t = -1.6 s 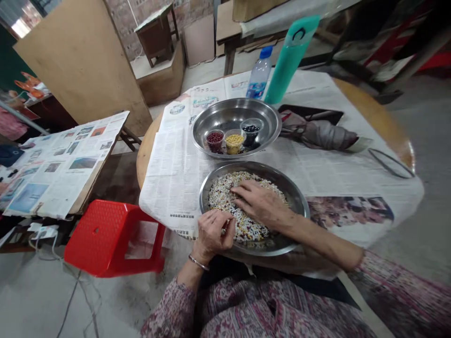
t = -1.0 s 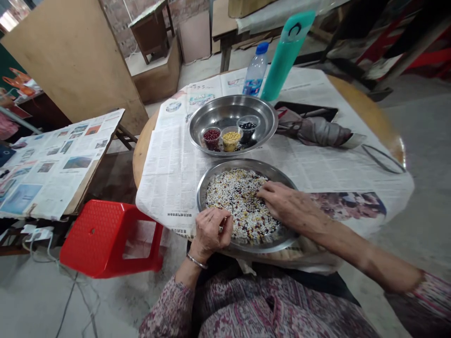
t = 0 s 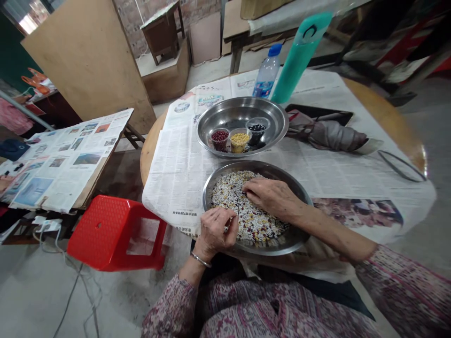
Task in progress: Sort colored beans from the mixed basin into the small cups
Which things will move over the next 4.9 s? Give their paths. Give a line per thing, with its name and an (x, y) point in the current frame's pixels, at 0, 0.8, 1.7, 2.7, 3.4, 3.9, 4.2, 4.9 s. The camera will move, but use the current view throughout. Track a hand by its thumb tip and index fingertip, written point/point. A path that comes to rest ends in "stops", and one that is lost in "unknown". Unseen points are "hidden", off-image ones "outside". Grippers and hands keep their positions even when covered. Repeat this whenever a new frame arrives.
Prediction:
right hand: (248, 191)/(247, 195) (249, 190)/(247, 195) (233, 188)/(229, 190) (225, 141)/(223, 142) (263, 187)/(257, 189) (257, 187)/(254, 190) (252, 193)/(247, 196) (253, 190)/(249, 193)

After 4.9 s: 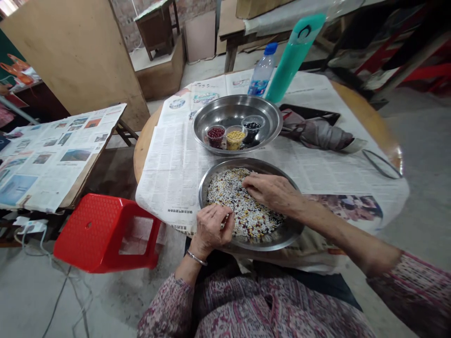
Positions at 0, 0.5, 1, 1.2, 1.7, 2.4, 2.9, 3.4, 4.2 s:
right hand: (247, 186)/(243, 190) (244, 189)/(241, 194) (240, 188)/(234, 194) (241, 183)/(239, 187) (244, 191)/(238, 196) (239, 190)/(241, 195) (227, 140)/(223, 144) (223, 132)/(219, 136) unknown

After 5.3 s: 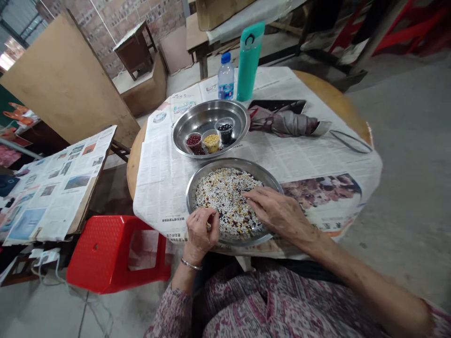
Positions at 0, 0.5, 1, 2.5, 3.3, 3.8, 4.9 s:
left hand: (216, 216)/(218, 217) (215, 197)/(211, 188) (247, 209)/(252, 209) (211, 185)/(215, 187) (212, 190)/(214, 187) (215, 190)/(215, 189) (211, 186)/(211, 190)
right hand: (249, 198)/(242, 198) (257, 201)/(249, 198) (258, 205)/(254, 204) stops

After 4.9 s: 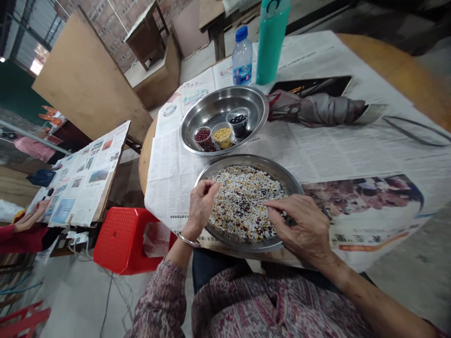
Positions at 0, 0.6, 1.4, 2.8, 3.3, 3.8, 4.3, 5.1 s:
left hand: (218, 184)/(217, 189) (214, 183)/(217, 184) (212, 184)/(216, 184) (226, 188)/(229, 190) (239, 197)/(237, 192) (239, 195)/(239, 193) (237, 194)/(235, 196) (228, 196)/(223, 193)

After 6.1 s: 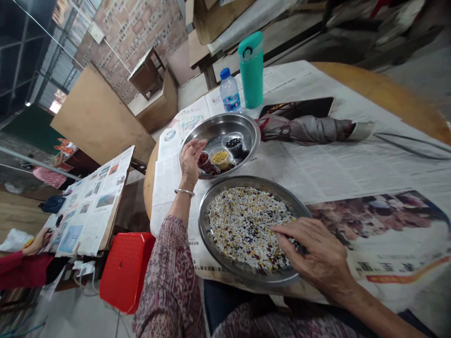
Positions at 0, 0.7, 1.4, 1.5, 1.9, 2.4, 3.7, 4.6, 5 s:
left hand: (193, 147)/(197, 143) (194, 146)/(199, 144) (268, 216)/(272, 210) (263, 224)/(270, 223) (275, 267)/(283, 262) (242, 224)/(230, 208) (239, 252)/(239, 253) (241, 256)/(240, 262) (240, 256)/(239, 263)
right hand: (279, 232)/(272, 232) (279, 231)/(272, 232) (281, 232)/(274, 233) (282, 233)/(274, 233) (281, 234)/(272, 234) (280, 234)/(272, 234) (271, 247)/(265, 248) (234, 235)/(226, 228) (264, 235)/(262, 236)

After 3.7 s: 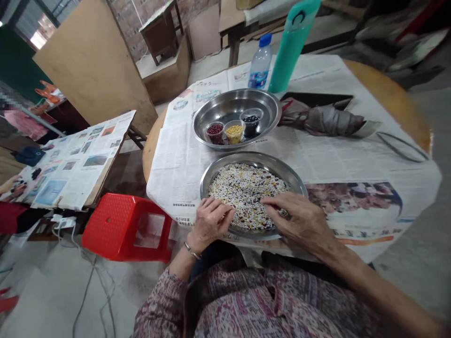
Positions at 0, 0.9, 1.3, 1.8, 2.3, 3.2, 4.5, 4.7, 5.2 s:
right hand: (265, 207)/(258, 208) (230, 198)/(224, 193) (258, 200)/(254, 202) (241, 215)/(237, 215) (250, 189)/(246, 191) (249, 199)/(246, 204) (251, 208)/(248, 214) (252, 210)/(249, 218) (249, 207)/(249, 213)

